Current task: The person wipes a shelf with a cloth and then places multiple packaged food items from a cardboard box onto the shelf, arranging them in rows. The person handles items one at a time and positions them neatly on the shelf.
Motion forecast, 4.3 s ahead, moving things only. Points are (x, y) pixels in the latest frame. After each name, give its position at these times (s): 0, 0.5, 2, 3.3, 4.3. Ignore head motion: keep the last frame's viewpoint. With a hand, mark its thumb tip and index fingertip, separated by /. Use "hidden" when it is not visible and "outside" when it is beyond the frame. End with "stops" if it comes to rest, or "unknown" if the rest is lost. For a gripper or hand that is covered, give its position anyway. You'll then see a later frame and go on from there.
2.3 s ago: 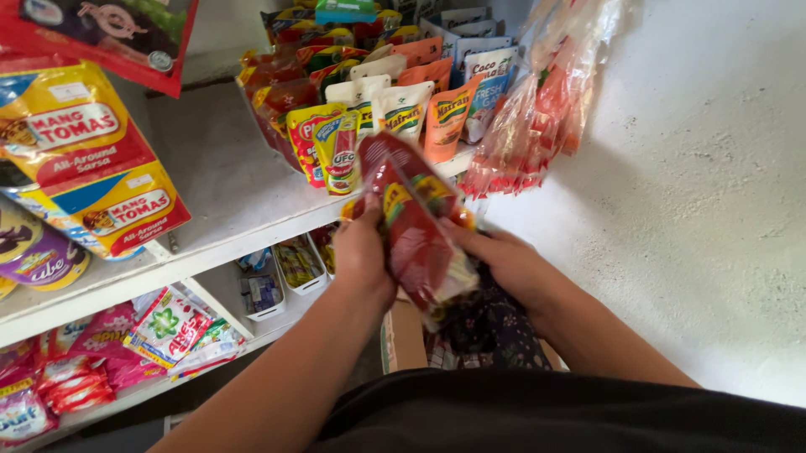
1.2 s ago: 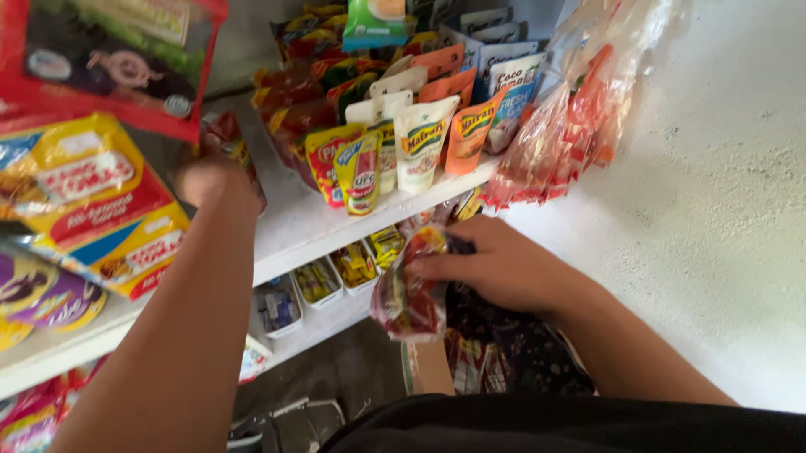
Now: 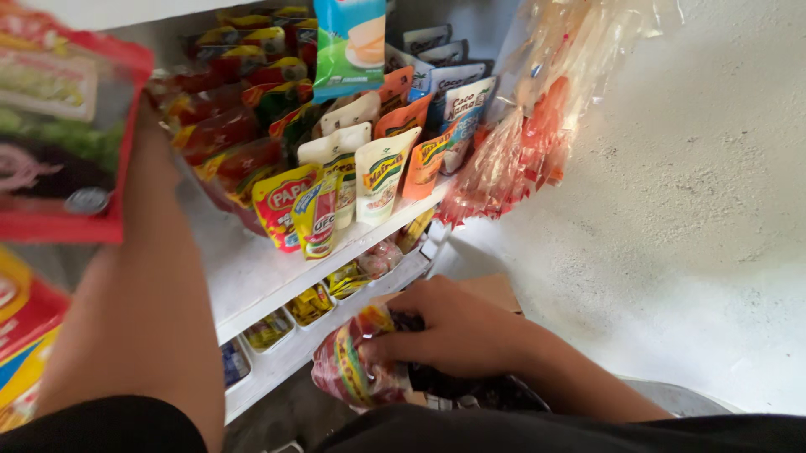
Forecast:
dark floral cloth: (466, 384) (497, 341) (476, 366) (556, 403) (582, 333)
red Mafran ketchup pouch: (359, 359) (368, 367) (214, 219) hidden (192, 228)
left hand: (191, 101)/(188, 106) (244, 269)/(256, 236) (191, 218)/(163, 215) (430, 376)/(426, 384) (515, 311)/(526, 310)
right hand: (370, 352)/(377, 338) (369, 353)/(352, 298) (435, 300)/(434, 284) (575, 378)/(545, 382) (535, 349)/(548, 303)

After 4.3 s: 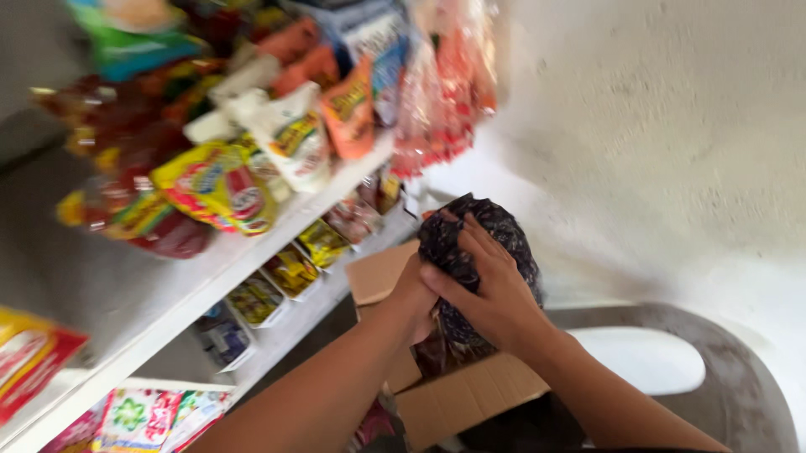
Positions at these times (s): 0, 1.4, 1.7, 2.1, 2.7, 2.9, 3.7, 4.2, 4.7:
dark floral cloth: (479, 252) (387, 341) (393, 338) (352, 376) (317, 372) (320, 358) (343, 332) (459, 404) (481, 415)
red Mafran ketchup pouch: hidden (287, 288) (271, 282) (73, 383) outside outside outside stops
left hand: (440, 246)/(460, 245) (287, 210)/(305, 210) (293, 238)/(308, 230) (165, 290)/(168, 277) (29, 283)/(23, 264) (25, 246)/(13, 233) (40, 237)/(32, 248) (414, 323)/(407, 303) (443, 330)/(409, 313)
right hand: (431, 274)/(445, 229) (391, 293)/(355, 301) (377, 267)/(342, 288) (346, 325)/(349, 326) (306, 324)/(306, 333) (307, 315)/(309, 321) (363, 252)/(330, 292) (469, 337)/(455, 363) (506, 371)/(489, 400)

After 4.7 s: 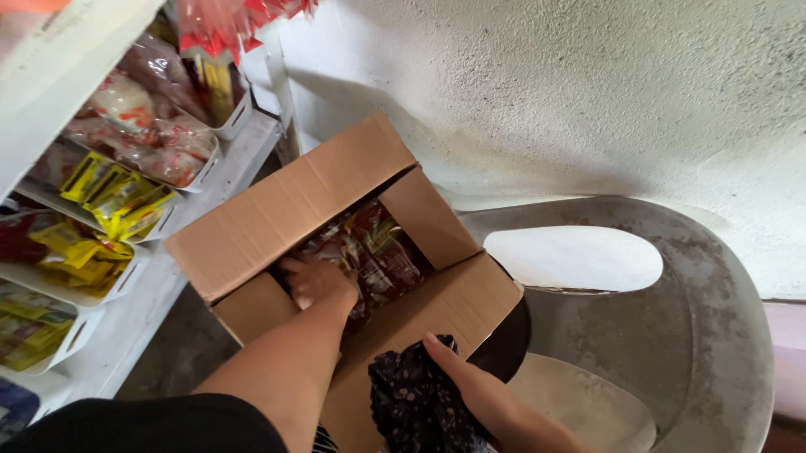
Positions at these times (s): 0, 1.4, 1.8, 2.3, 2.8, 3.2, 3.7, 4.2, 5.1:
dark floral cloth: (416, 403) hidden hidden hidden hidden hidden hidden hidden outside
red Mafran ketchup pouch: (330, 258) hidden hidden hidden hidden hidden outside hidden hidden

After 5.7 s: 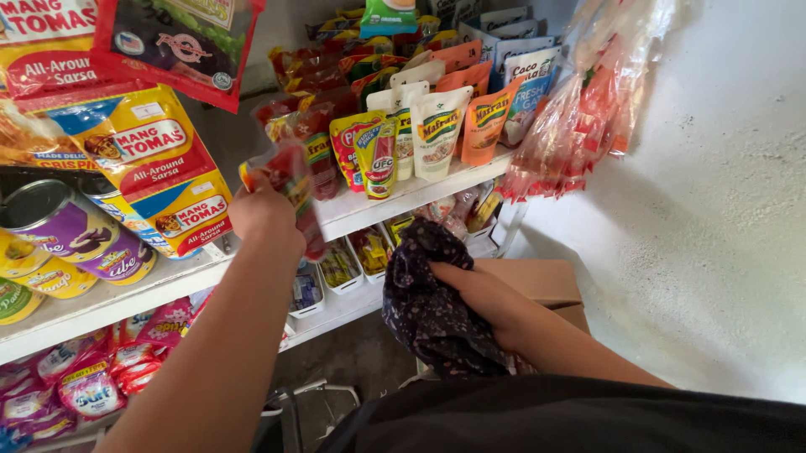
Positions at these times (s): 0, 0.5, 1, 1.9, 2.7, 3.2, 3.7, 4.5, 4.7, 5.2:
dark floral cloth: (435, 306) (428, 287) (437, 269) (466, 281) (442, 281) (441, 278) (445, 274) (445, 271) (446, 275) (438, 276)
red Mafran ketchup pouch: (312, 148) (312, 148) (312, 148) (312, 148) (296, 150) (288, 147) (290, 153) (290, 153) (291, 144) (215, 162)
red Mafran ketchup pouch: (290, 191) (225, 146) (238, 88) hidden hidden hidden hidden hidden hidden hidden
left hand: (255, 171)/(264, 180) (229, 152)/(233, 147) (225, 81)/(234, 78) (286, 131)/(266, 108) (305, 167)/(301, 194) (279, 164)/(289, 168) (252, 178)/(261, 183) (291, 198)/(266, 191) (312, 168)/(277, 164) (226, 182)/(212, 185)
right hand: (433, 267)/(413, 282) (428, 255)/(409, 269) (437, 241)/(421, 253) (503, 228)/(452, 243) (458, 230)/(425, 246) (455, 229)/(424, 248) (457, 225)/(426, 247) (461, 219)/(428, 237) (461, 224)/(428, 246) (450, 226)/(419, 245)

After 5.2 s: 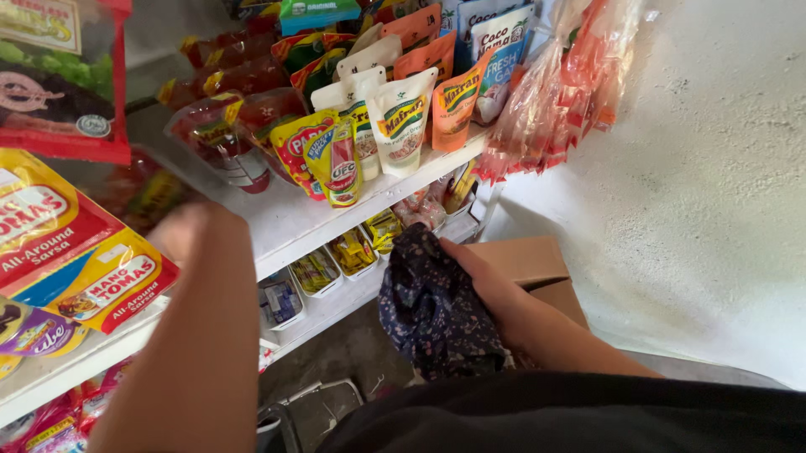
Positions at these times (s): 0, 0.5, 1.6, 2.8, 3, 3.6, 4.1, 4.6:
dark floral cloth: (435, 306) (439, 287) (483, 289) (570, 405) (570, 402) (561, 294) (590, 282) (567, 319)
red Mafran ketchup pouch: (145, 191) (130, 113) hidden hidden hidden hidden hidden hidden
red Mafran ketchup pouch: hidden hidden hidden hidden (487, 324) (502, 311) (541, 279) (546, 296)
left hand: (165, 214)/(149, 218) (132, 135)/(137, 127) (212, 176)/(192, 179) (475, 318)/(469, 313) (483, 319)/(481, 322) (551, 294)/(548, 274) (557, 284)/(547, 297) (537, 237)/(547, 249)
right hand: (441, 245)/(408, 271) (453, 229)/(416, 251) (511, 226)/(463, 247) (600, 380)/(564, 378) (602, 372)/(562, 373) (554, 310)/(582, 270) (607, 289)/(597, 256) (607, 256)/(545, 244)

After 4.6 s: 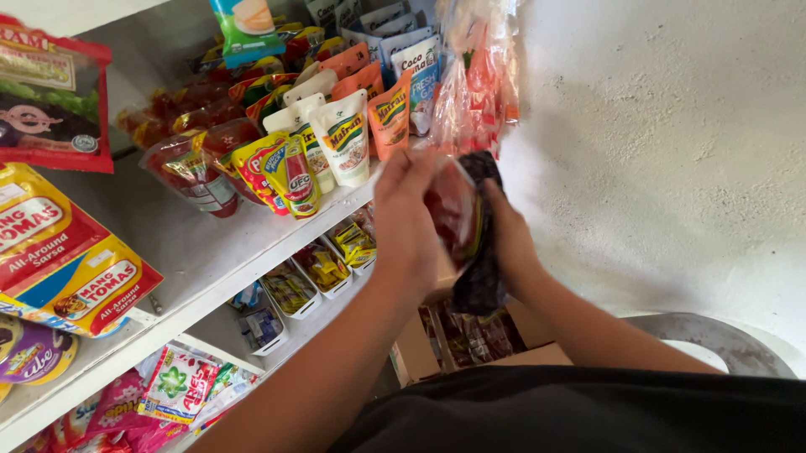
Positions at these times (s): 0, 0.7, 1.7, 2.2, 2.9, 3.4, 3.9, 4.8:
dark floral cloth: (482, 239) (489, 201) (512, 170) (521, 187) (510, 250) (478, 238) (482, 232) (481, 216)
red Mafran ketchup pouch: (453, 214) (468, 239) (437, 232) (353, 199) (421, 231) (416, 225) (386, 197) (433, 206)
left hand: (424, 160)/(433, 167) (471, 195)/(452, 220) (411, 160)/(450, 165) (338, 143)/(364, 139) (405, 172)/(440, 181) (399, 158)/(425, 167) (356, 147)/(379, 140) (404, 141)/(442, 144)
right hand: (494, 181)/(459, 189) (466, 155)/(462, 186) (565, 98)/(500, 116) (506, 202)/(509, 164) (477, 210)/(468, 196) (491, 164)/(486, 183) (482, 190)/(480, 185) (478, 152)/(449, 192)

